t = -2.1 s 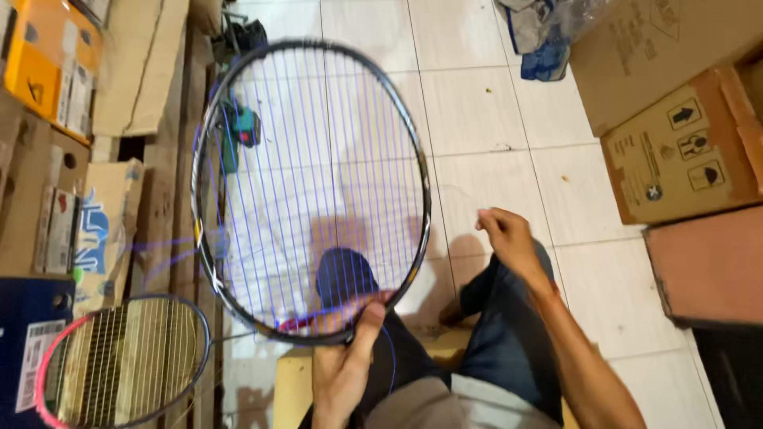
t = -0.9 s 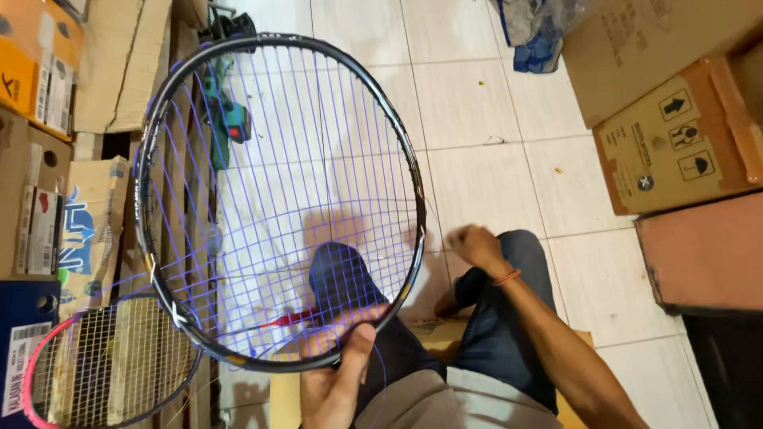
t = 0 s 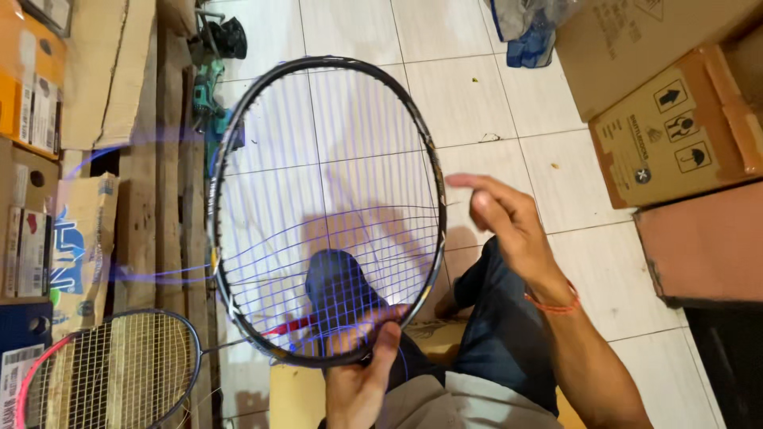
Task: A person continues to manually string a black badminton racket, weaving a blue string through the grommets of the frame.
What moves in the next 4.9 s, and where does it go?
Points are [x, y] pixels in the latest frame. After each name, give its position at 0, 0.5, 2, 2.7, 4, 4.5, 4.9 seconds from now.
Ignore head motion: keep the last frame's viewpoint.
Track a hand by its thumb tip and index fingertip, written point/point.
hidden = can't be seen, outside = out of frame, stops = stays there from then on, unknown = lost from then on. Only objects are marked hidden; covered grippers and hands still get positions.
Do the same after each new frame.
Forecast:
black badminton racket: [327, 211] [309, 215] [355, 197] [337, 216] [337, 220] [349, 225] [349, 229]
blue racket string: [451, 205] [439, 205] [467, 226] [468, 229] [448, 227] [452, 221] [453, 219]
left hand: [396, 331]/[408, 320] [397, 335]/[402, 321] [437, 340]/[435, 328] [409, 334]/[420, 320] [401, 343]/[413, 329] [410, 347]/[411, 323] [413, 345]/[426, 329]
right hand: [479, 202]/[450, 188] [452, 236]/[448, 214] [483, 257]/[483, 268] [497, 232]/[483, 232] [465, 224]/[470, 234] [469, 235]/[455, 244] [467, 246]/[461, 206]

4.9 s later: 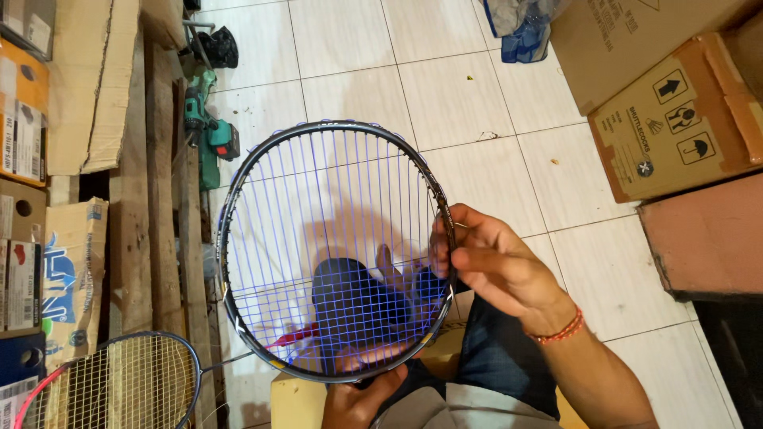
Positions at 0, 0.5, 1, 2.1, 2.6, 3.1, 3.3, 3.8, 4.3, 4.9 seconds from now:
black badminton racket: [337, 251] [344, 257] [369, 285] [399, 287] [421, 309] [430, 318] [431, 320] [435, 320] stops
blue racket string: [441, 241] [430, 238] [441, 227] [460, 232] [464, 238] [455, 234] [452, 234] [437, 240] [416, 235] [419, 246]
left hand: [407, 371]/[420, 353] [407, 366]/[413, 351] [417, 373]/[427, 361] [324, 258]/[350, 198] [343, 267]/[368, 221] [356, 276]/[377, 231] [357, 281]/[381, 235] [352, 305]/[387, 229] [378, 267]/[389, 232] [402, 267]/[417, 244]
right hand: [456, 269]/[448, 227] [436, 247]/[438, 227] [442, 230]/[451, 204] [470, 235]/[463, 207] [480, 245]/[482, 210] [462, 237]/[478, 209] [458, 239]/[469, 214] [446, 245]/[455, 217] [424, 240]/[427, 209] [425, 256]/[419, 221]

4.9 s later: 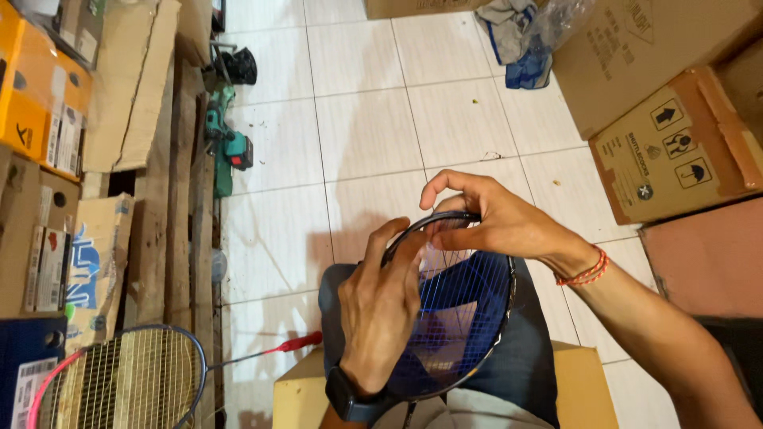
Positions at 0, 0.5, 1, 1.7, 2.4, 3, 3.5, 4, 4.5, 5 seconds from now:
black badminton racket: [444, 307] [443, 308] [438, 317] [438, 325] [438, 326] [420, 331] [419, 325] [435, 308] [443, 314] [442, 317]
blue racket string: [428, 242] [420, 253] [415, 266] [408, 274] [398, 277] [384, 287] [389, 267] [395, 308] [386, 313] [384, 313]
left hand: [412, 260]/[427, 238] [401, 267]/[413, 254] [399, 279]/[409, 266] [387, 299]/[394, 270] [381, 298]/[391, 291] [372, 301]/[371, 288] [380, 325]/[381, 305] [380, 314]/[385, 294] [376, 316]/[377, 297] [374, 318]/[377, 300]
right hand: [433, 252]/[428, 219] [422, 262]/[414, 234] [418, 274]/[396, 248] [419, 278]/[392, 249] [409, 284]/[382, 257] [389, 288]/[388, 284] [394, 273]/[400, 268] [412, 313]/[425, 313] [399, 307]/[406, 309] [393, 308]/[401, 312]

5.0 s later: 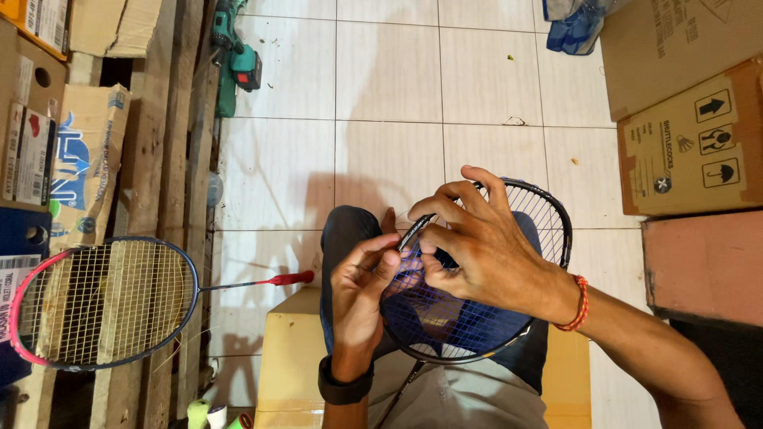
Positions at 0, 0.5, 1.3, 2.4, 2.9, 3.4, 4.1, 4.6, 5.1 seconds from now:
black badminton racket: [473, 272] [469, 272] [507, 212] [341, 31] outside [387, 12] [388, 105] [407, 143] [368, 199]
blue racket string: [412, 257] [404, 263] [574, 208] [444, 82] [366, 78] [478, 86] [494, 138] [498, 145] [487, 196]
left hand: [396, 262]/[398, 245] [392, 264]/[394, 259] [445, 300]/[466, 324] [394, 130]/[389, 166] [354, 72]/[363, 69] [408, 133]/[414, 131] [429, 233]/[441, 226] [401, 281]/[449, 238] [441, 222]/[478, 207]
right hand: [424, 255]/[433, 260] [403, 269]/[411, 251] outside [530, 166]/[536, 196] [506, 140]/[502, 133] [496, 126]/[496, 151] [513, 141]/[532, 169] [521, 148]/[493, 174] [504, 194]/[525, 220]

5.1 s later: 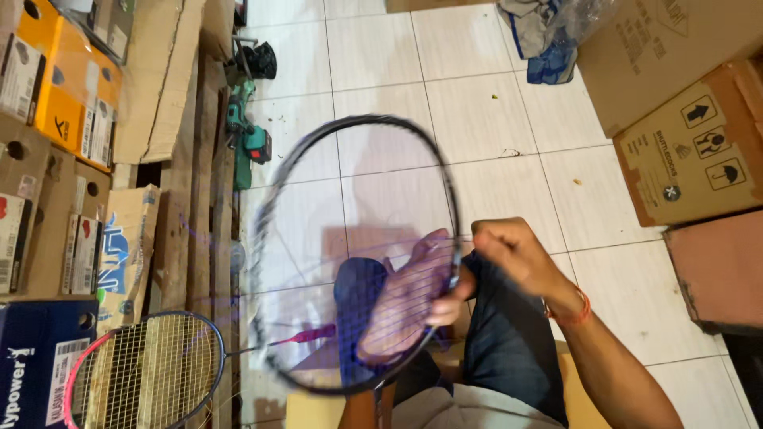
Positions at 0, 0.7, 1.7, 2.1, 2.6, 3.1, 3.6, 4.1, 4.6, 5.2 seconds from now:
black badminton racket: [358, 255] [291, 312] [320, 298] [313, 300] [323, 293] [315, 297] [313, 299] [324, 300] [372, 298] [398, 285]
blue racket string: [461, 240] [441, 247] [432, 263] [448, 269] [461, 283] [461, 284] [464, 286] [452, 279] [451, 284] [454, 255]
left hand: [424, 268]/[457, 250] [405, 297]/[412, 237] [395, 280]/[433, 235] [403, 277]/[444, 266] [433, 286]/[449, 290] [424, 293]/[441, 306] [429, 302]/[435, 316] [434, 299]/[460, 310] [290, 269]/[335, 219] [333, 255]/[367, 199]
right hand: [475, 236]/[500, 257] [477, 219]/[493, 234] [444, 267]/[430, 272] [453, 271]/[490, 299] [480, 276]/[474, 283] [474, 280]/[470, 276] [475, 281]/[473, 278] [466, 288]/[457, 269] [460, 295]/[449, 274] [460, 258]/[464, 232]

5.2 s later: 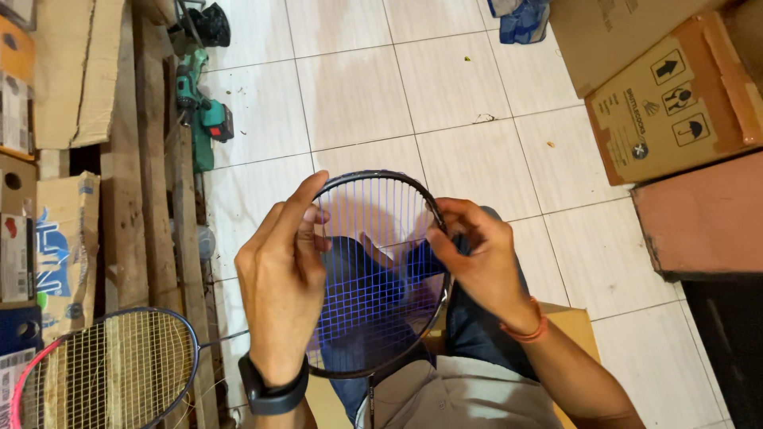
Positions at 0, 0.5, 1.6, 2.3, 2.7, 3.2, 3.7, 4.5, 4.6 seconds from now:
black badminton racket: [367, 274] [383, 281] [402, 300] [408, 299] [415, 303] [424, 312] [420, 313] [424, 299] [424, 296]
blue racket string: [427, 236] [437, 239] [430, 216] [403, 212] [396, 217] [397, 233] stops
left hand: [290, 248]/[323, 182] [303, 238]/[333, 190] [331, 274]/[367, 206] [345, 276]/[370, 206] [368, 239]/[377, 212] [382, 241]/[388, 216] [375, 265]/[387, 258] [365, 275]/[371, 252] [369, 270]/[371, 251]
right hand: [433, 239]/[435, 211] [449, 250]/[442, 210] [434, 219]/[439, 185] [413, 220]/[407, 186] [403, 221]/[396, 190] [403, 235]/[386, 207] [407, 240]/[387, 218] [413, 239]/[397, 219] [413, 239]/[396, 217]

